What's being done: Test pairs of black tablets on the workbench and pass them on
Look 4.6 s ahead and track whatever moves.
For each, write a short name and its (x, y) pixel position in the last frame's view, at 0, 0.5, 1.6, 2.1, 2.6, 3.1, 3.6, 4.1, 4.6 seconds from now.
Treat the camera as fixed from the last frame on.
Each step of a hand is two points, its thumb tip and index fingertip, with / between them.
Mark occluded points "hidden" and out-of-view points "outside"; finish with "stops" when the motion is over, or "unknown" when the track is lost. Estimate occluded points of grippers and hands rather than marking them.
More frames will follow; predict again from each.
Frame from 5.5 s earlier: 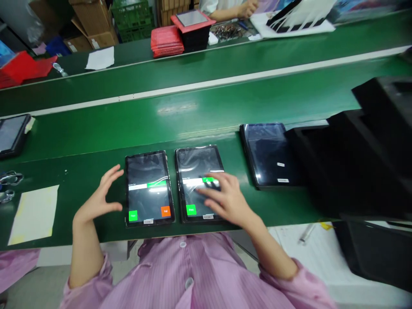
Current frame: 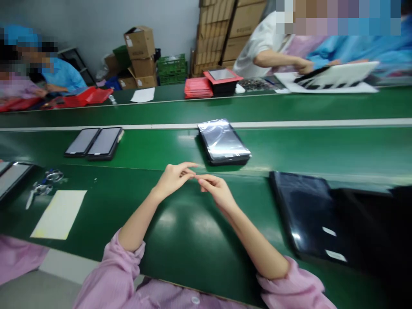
black tablet: (105, 142) (105, 142) (110, 138) (118, 139) (127, 139) (135, 140) (162, 158) (195, 197) (213, 221)
black tablet: (82, 142) (82, 142) (88, 141) (93, 143) (101, 144) (108, 146) (129, 168) (150, 196) (159, 207)
left hand: (192, 174)/(198, 166) (95, 152)/(98, 152) (84, 154)/(90, 148) (100, 146)/(106, 145) (109, 147)/(113, 147) (118, 148)/(121, 149) (145, 179)/(147, 173) (166, 227)/(164, 236) (131, 204)/(132, 197)
right hand: (195, 180)/(193, 179) (197, 179)/(198, 185) (199, 176)/(200, 183) (198, 175)/(199, 181) (198, 176)/(198, 183) (201, 174)/(199, 180) (201, 172)/(198, 173) (219, 205)/(210, 206) (244, 239)/(233, 224)

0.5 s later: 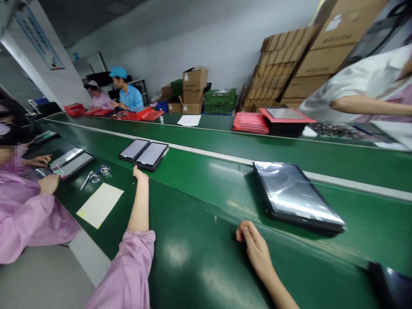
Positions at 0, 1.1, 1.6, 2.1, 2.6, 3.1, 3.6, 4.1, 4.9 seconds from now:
black tablet: (152, 154) (157, 151) (162, 153) (169, 156) (176, 158) (200, 185) (237, 247) (260, 296) (260, 296)
black tablet: (134, 149) (138, 150) (142, 151) (147, 154) (152, 158) (166, 183) (182, 221) (189, 238) (190, 245)
left hand: (140, 159)/(141, 160) (130, 158)/(136, 155) (144, 155)/(148, 155) (151, 158)/(153, 159) (158, 161)/(159, 163) (176, 200)/(180, 195) (191, 267)/(186, 278) (160, 221)/(161, 214) (178, 213)/(171, 189)
right hand: (242, 225)/(240, 234) (244, 222)/(243, 232) (244, 221)/(242, 229) (244, 223)/(241, 230) (247, 221)/(242, 227) (249, 219)/(241, 218) (274, 277)/(255, 270) outside unknown

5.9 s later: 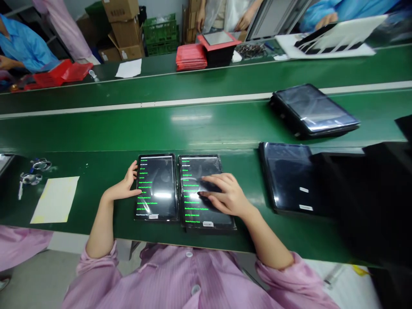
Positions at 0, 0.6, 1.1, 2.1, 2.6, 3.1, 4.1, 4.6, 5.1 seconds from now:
left hand: (139, 189)/(136, 163) (143, 190)/(133, 160) (142, 183)/(132, 159) (175, 175)/(179, 156) (174, 174)/(178, 151) (165, 162)/(169, 158) (174, 145)/(171, 156) (182, 151)/(183, 155) (174, 153)/(179, 154)
right hand: (211, 196)/(201, 195) (214, 194)/(202, 189) (211, 193)/(199, 188) (235, 145)/(216, 147) (224, 156)/(209, 155) (233, 151)/(215, 159) (235, 148)/(217, 155) (224, 151)/(220, 161) (238, 147)/(218, 152)

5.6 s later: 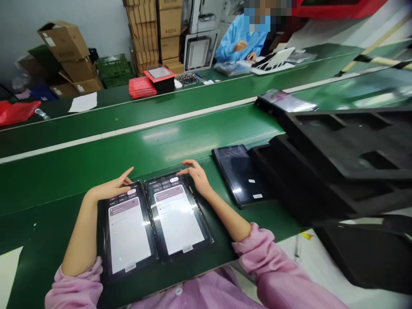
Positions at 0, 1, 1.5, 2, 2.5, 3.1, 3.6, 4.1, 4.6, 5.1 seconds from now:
left hand: (131, 187)/(133, 168) (131, 209)/(139, 176) (136, 218)/(142, 177) (134, 213)/(143, 196) (130, 209)/(144, 196) (131, 209)/(144, 193) stops
right hand: (188, 168)/(178, 175) (189, 188)/(182, 194) (192, 186)/(184, 194) (194, 180)/(189, 186) (187, 189)/(189, 187) (187, 187)/(187, 182) stops

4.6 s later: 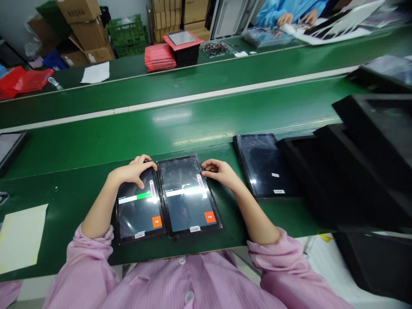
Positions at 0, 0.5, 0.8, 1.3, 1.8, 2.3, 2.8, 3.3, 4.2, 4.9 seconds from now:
left hand: (143, 187)/(156, 171) (143, 187)/(156, 172) (154, 181)/(158, 162) (165, 186)/(173, 155) (157, 185)/(160, 156) (118, 218)/(108, 183) (150, 181)/(150, 165) (162, 179)/(157, 168) (154, 169)/(157, 166) (156, 174)/(160, 169)
right hand: (201, 173)/(202, 168) (201, 173)/(202, 168) (204, 170)/(203, 165) (205, 176)/(205, 173) (206, 171)/(205, 170) (198, 229)/(192, 216) (202, 160)/(199, 155) (202, 163)/(200, 159) (201, 164)/(201, 163) (209, 176)/(205, 176)

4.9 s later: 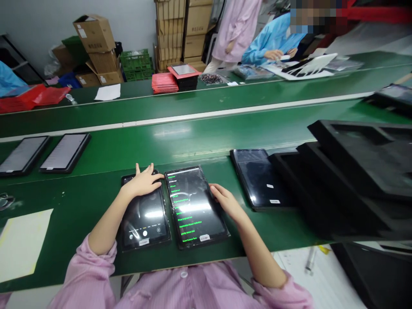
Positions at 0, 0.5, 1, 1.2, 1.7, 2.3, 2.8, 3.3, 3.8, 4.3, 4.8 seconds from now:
black tablet: (196, 205) (187, 209) (127, 215) (136, 206) (148, 204) (177, 151) (179, 128) stops
black tablet: (144, 214) (144, 214) (144, 214) (145, 244) (156, 243) (183, 179) (181, 151) stops
black tablet: (66, 152) (66, 152) (66, 152) (66, 152) (66, 152) (66, 152) (66, 152) (95, 143) (108, 139) (157, 164) (189, 193)
left hand: (161, 182)/(164, 178) (152, 168)/(156, 159) (97, 164)/(118, 153) (95, 179)/(114, 166) (118, 202)/(124, 188) (154, 152)/(158, 146) (156, 155)/(159, 150) unknown
right hand: (210, 185)/(206, 186) (202, 181)/(195, 185) (156, 177)/(149, 181) (164, 185)/(163, 174) (190, 228)/(189, 237) (191, 186)/(190, 184) (181, 169)/(177, 162) (179, 174)/(175, 169) (180, 172)/(176, 167) (196, 162)/(195, 159) (200, 161)/(199, 158)

